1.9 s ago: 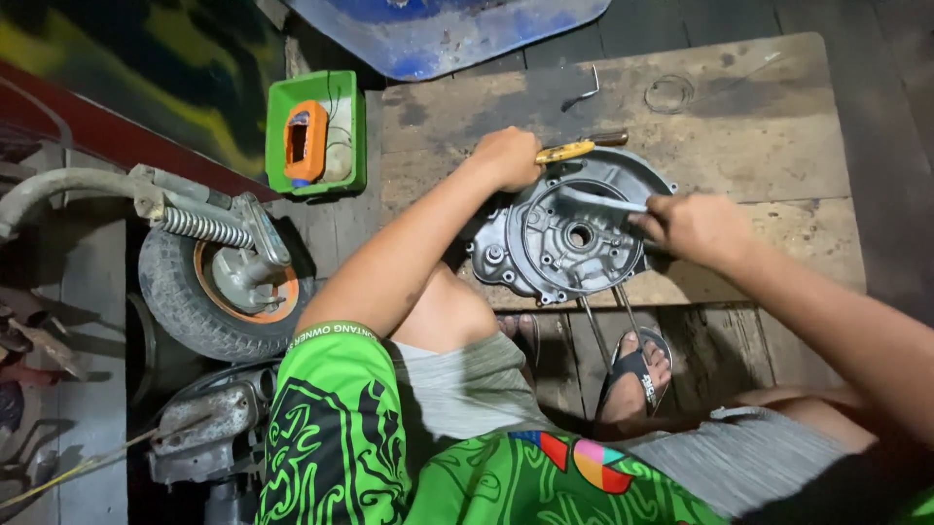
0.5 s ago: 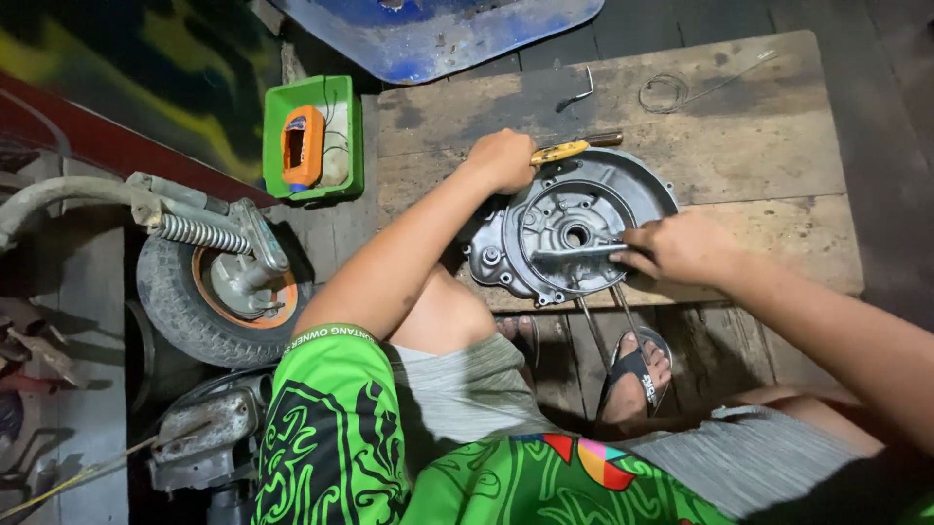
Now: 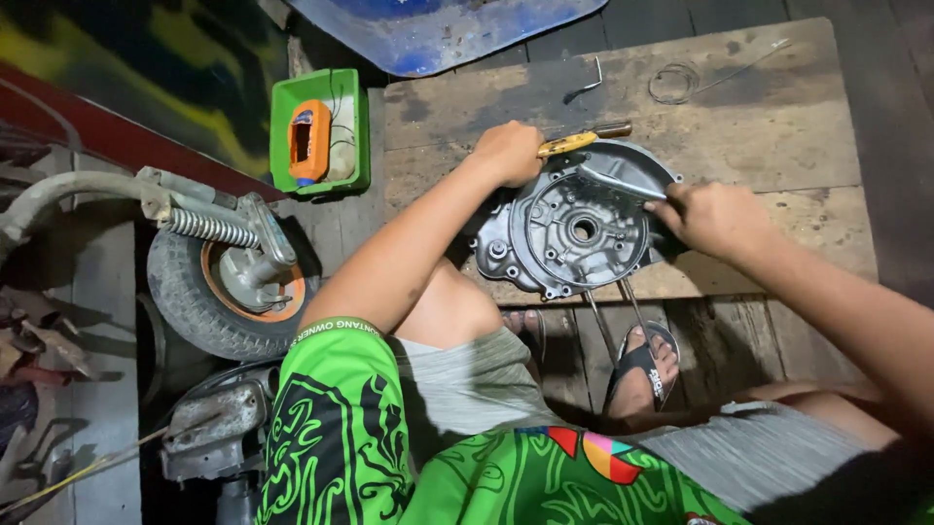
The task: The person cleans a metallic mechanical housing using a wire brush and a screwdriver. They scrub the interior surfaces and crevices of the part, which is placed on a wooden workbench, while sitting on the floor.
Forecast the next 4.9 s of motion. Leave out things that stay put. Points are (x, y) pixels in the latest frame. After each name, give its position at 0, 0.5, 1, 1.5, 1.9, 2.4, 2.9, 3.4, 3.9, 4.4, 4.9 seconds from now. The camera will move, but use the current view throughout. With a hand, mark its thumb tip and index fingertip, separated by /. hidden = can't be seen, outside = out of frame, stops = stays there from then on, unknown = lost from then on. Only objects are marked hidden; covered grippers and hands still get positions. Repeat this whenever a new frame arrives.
wire brush with red handle: (652, 195) (623, 230) (639, 204) (629, 214) (634, 220) (635, 211) (632, 219) (624, 231) (636, 209) (628, 230) (644, 199)
right hand: (649, 206)/(676, 217) (630, 242)/(638, 230) (643, 224)/(661, 220) (637, 231)/(650, 223) (641, 232)/(650, 222) (643, 233)/(653, 220) (640, 233)/(649, 223) (631, 249)/(640, 238) (640, 224)/(652, 215) (632, 243)/(643, 229) (651, 213)/(665, 205)

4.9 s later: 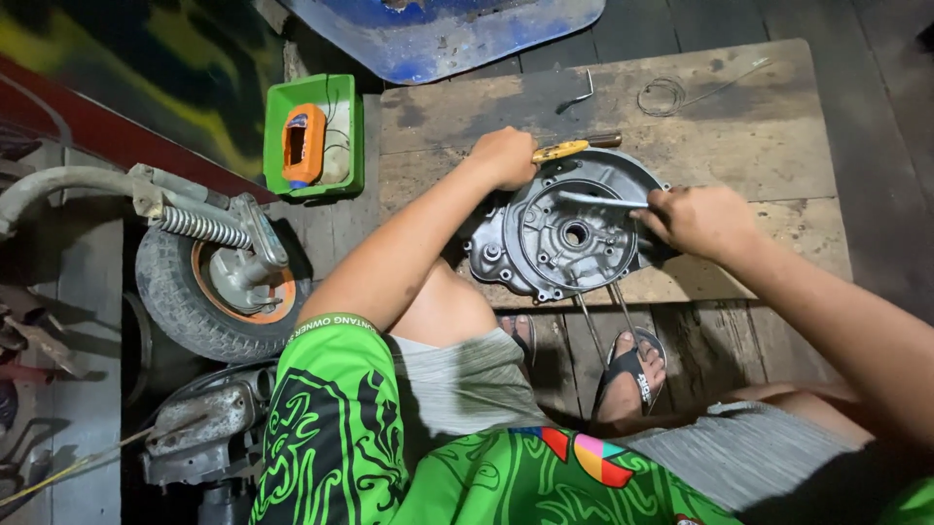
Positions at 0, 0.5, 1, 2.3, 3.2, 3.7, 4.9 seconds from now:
wire brush with red handle: (636, 204) (616, 232) (626, 232) (606, 234) (630, 200) (602, 230) (606, 213)
right hand: (643, 218)/(657, 210) (627, 245)/(638, 233) (634, 242)/(644, 232) (624, 249)/(632, 237) (641, 222)/(651, 211) (617, 251)/(629, 242) (621, 234)/(632, 227)

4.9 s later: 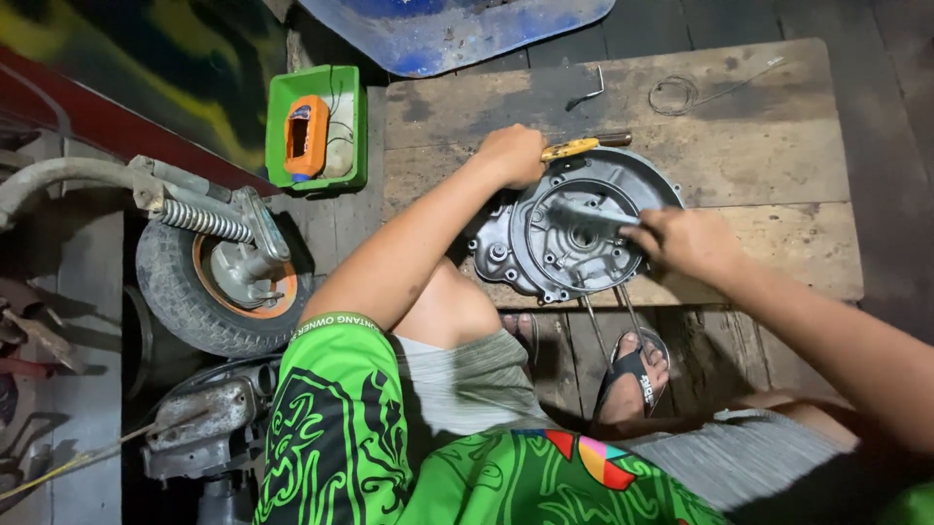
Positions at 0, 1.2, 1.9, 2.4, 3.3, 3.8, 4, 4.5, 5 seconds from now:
wire brush with red handle: (628, 222) (700, 167) (715, 187) stops
paintbrush with yellow handle: (585, 144) (593, 140) (622, 176) (649, 169) (612, 223) (640, 222) (633, 221) (613, 208) (647, 209)
left hand: (543, 162)/(533, 163) (534, 154)/(539, 161) (606, 192)/(597, 181) (592, 186)/(590, 193) (553, 179)/(556, 155) (546, 175)/(553, 154) stops
right hand: (631, 236)/(641, 229) (714, 172)/(726, 178) (626, 197)/(641, 173) (659, 184)/(658, 163) (619, 241)/(611, 222) (644, 238)/(633, 219) (638, 234)/(626, 226) (613, 222)/(608, 205) (640, 220)/(651, 199)

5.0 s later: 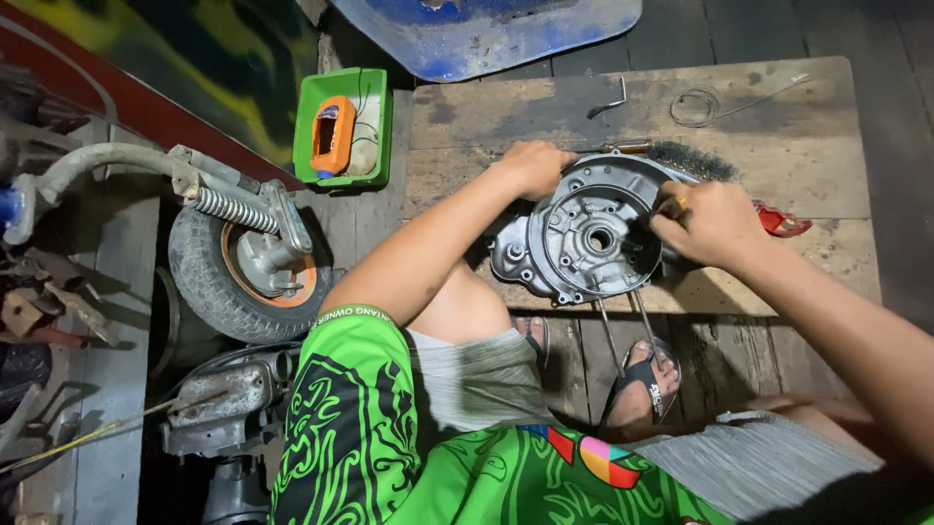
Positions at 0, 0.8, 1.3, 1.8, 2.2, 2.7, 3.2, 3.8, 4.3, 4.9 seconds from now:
paintbrush with yellow handle: (663, 216) (623, 241) (641, 238) (652, 226) (637, 234) (643, 231) (634, 232) (626, 239) (639, 223) (638, 234)
right hand: (656, 227)/(668, 207) (619, 251)/(620, 240) (632, 238)/(641, 236) (641, 230)/(647, 224) (628, 235)/(631, 229) (633, 234)/(641, 227) (625, 241)/(627, 230) (620, 247)/(622, 237) (630, 226)/(637, 221) (630, 238)/(642, 235)

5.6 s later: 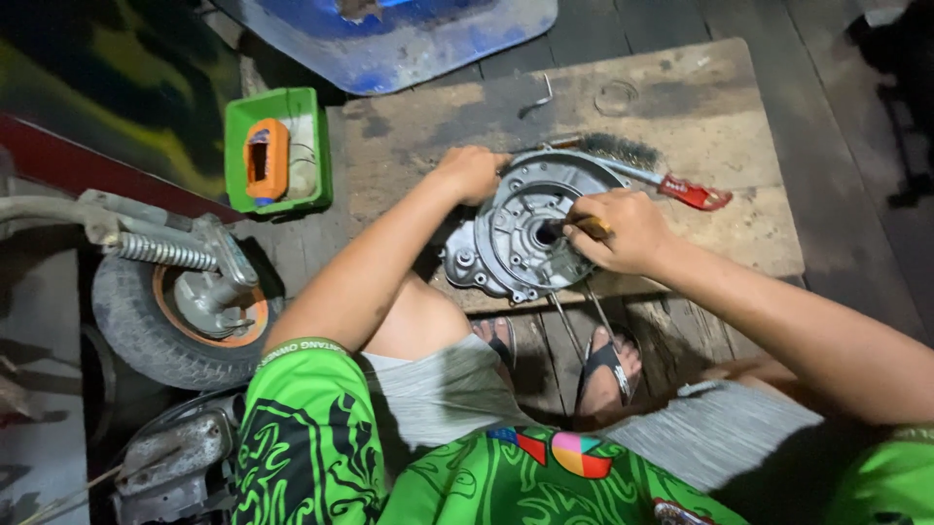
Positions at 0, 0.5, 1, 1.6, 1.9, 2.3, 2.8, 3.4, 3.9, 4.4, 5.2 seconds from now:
paintbrush with yellow handle: (576, 227) (658, 117) (548, 216) (545, 242) (553, 223) (548, 218) (559, 215) stops
left hand: (501, 177)/(510, 160) (481, 175)/(518, 157) (502, 174)/(510, 159) stops
right hand: (569, 231)/(575, 224) (645, 137)/(646, 110) (549, 230)/(543, 215) (544, 258)/(540, 245) (553, 235)/(551, 222) (550, 238)/(547, 225) (557, 228)/(552, 214) (551, 224)/(546, 210) (559, 222)/(553, 213) stops

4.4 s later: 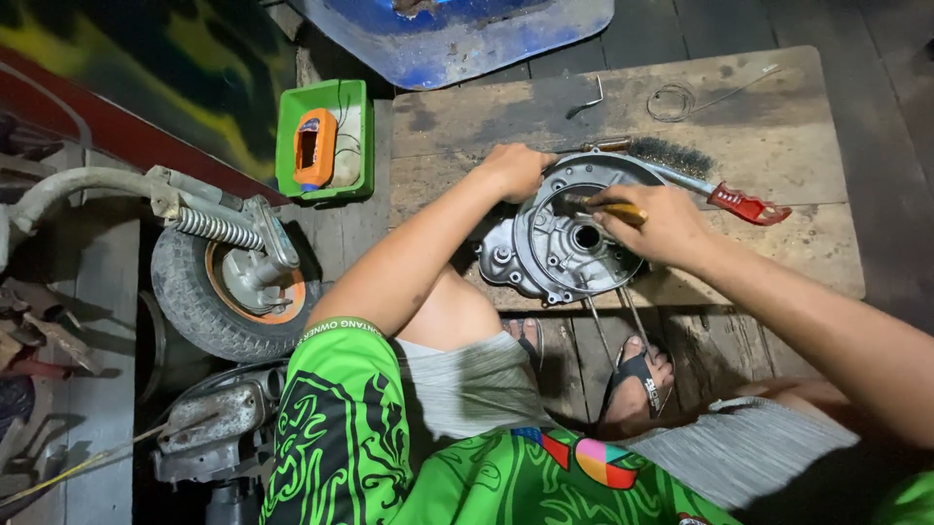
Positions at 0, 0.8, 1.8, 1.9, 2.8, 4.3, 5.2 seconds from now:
paintbrush with yellow handle: (600, 207) (603, 212) (654, 203) (656, 199) (631, 207) (616, 247) (606, 217)
right hand: (602, 222)/(595, 207) (601, 226)/(597, 208) (647, 217)/(646, 197) (658, 216)/(654, 207) (631, 225)/(624, 206) (614, 263)/(618, 250) (599, 233)/(596, 219)

